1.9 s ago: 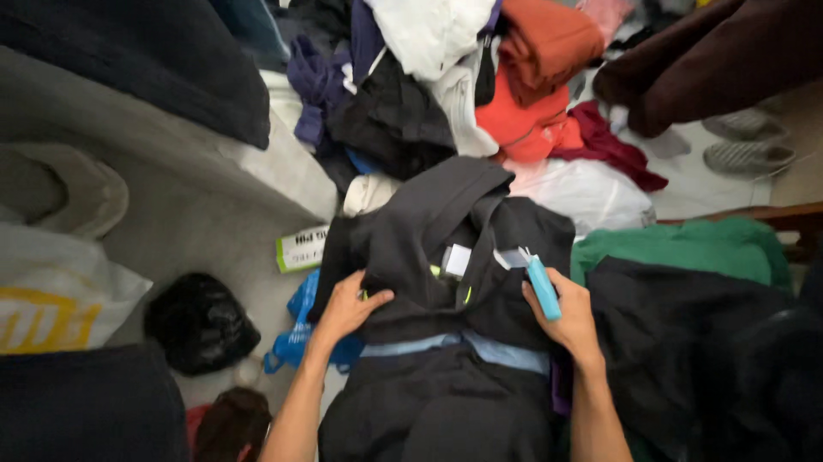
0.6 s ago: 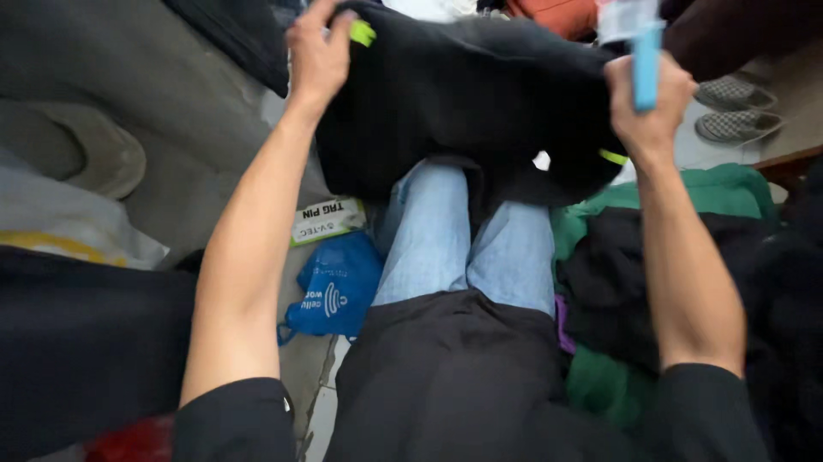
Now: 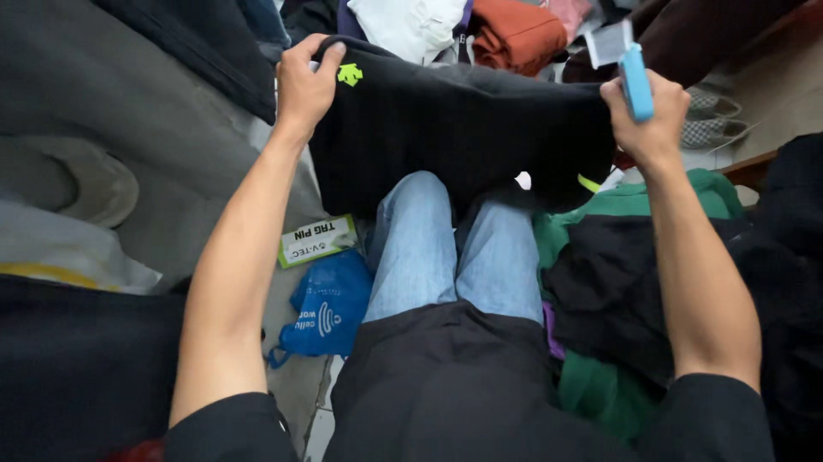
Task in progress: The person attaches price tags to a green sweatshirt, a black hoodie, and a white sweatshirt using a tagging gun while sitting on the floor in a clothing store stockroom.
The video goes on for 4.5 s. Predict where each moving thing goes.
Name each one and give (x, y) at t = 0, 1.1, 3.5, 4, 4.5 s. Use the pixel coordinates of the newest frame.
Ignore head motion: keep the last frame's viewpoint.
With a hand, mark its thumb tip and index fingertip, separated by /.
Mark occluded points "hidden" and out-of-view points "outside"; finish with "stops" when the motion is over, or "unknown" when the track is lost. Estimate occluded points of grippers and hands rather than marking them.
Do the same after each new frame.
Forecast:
black hoodie with neon green logo: (463, 128) (446, 76) hidden (620, 318) (618, 345)
blue tagging gun: (635, 83) outside hidden hidden hidden
left hand: (339, 44)/(339, 45) outside outside (617, 244)/(628, 233) (597, 224)/(596, 225)
right hand: (610, 83)/(618, 97) outside unknown

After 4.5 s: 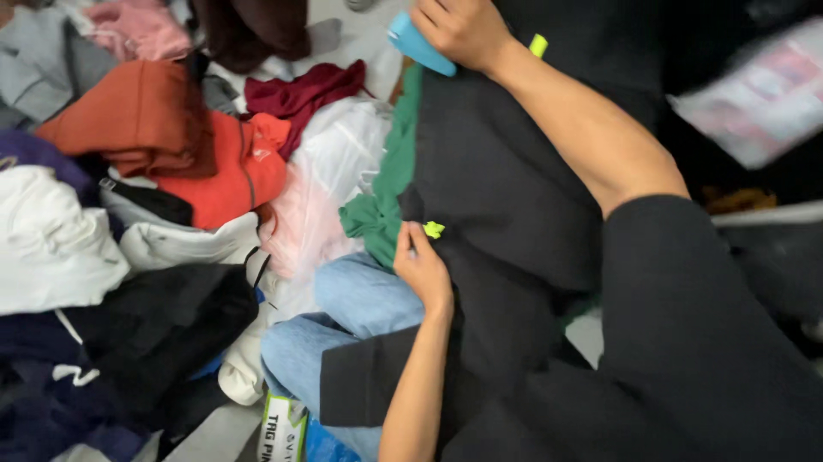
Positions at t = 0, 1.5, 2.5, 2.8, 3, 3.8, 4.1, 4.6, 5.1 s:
black hoodie with neon green logo: (514, 205) (520, 174) (529, 156) (497, 149) stops
blue tagging gun: hidden (418, 230) (467, 198) (465, 181) (451, 200) (319, 277) (312, 275) (363, 264) (344, 253)
white hooded sweatshirt: (54, 241) (54, 241) (54, 241) (54, 241) (54, 241) (40, 242) (102, 243) (253, 244) (302, 253)
left hand: (412, 226)/(411, 220) (432, 429)/(379, 390) (443, 259)/(453, 228) (334, 304)/(336, 299) (269, 313)/(271, 314) (30, 289)/(61, 300) (102, 280)/(111, 286) (247, 316)/(254, 320) (340, 361)/(353, 360)

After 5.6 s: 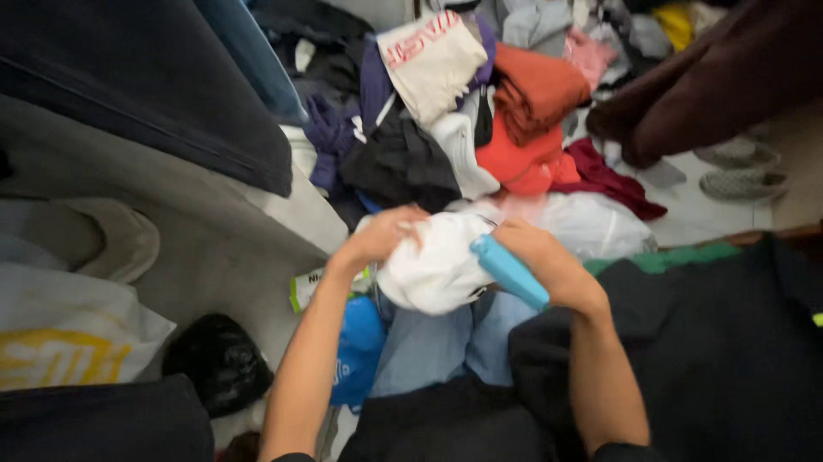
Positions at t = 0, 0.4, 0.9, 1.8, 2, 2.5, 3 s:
blue tagging gun: (509, 271) (564, 306) (573, 326) (534, 300) (587, 303) (575, 306) (551, 364)
white hooded sweatshirt: (437, 261) (454, 278) (454, 278) (461, 276) (471, 276) (469, 268) (462, 272)
left hand: (421, 225)/(428, 221) (434, 324)/(406, 310) (425, 305)/(417, 326) (448, 305)/(440, 291) (454, 302)/(462, 292) (434, 318)/(423, 275) (389, 283)/(393, 273)
right hand: (481, 287)/(489, 258) (526, 314)/(547, 310) (537, 321)/(549, 313) (518, 307)/(539, 304) (552, 296)/(566, 302) (533, 323)/(554, 309) (537, 362)/(544, 339)

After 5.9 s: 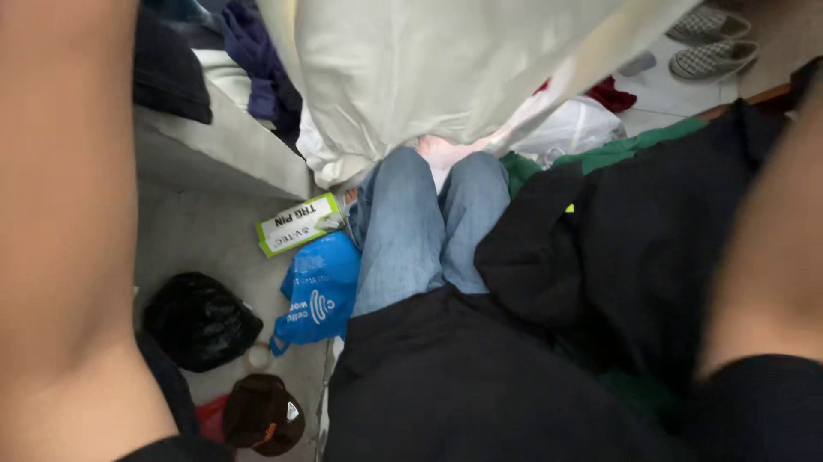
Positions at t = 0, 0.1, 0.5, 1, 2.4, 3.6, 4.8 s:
blue tagging gun: hidden hidden (540, 211) (488, 190) (578, 231) (558, 258) (516, 255)
white hooded sweatshirt: hidden hidden (445, 189) (442, 185) (445, 188) (455, 174) (455, 174)
white paper price tag: hidden hidden hidden hidden hidden (322, 273) (462, 235)

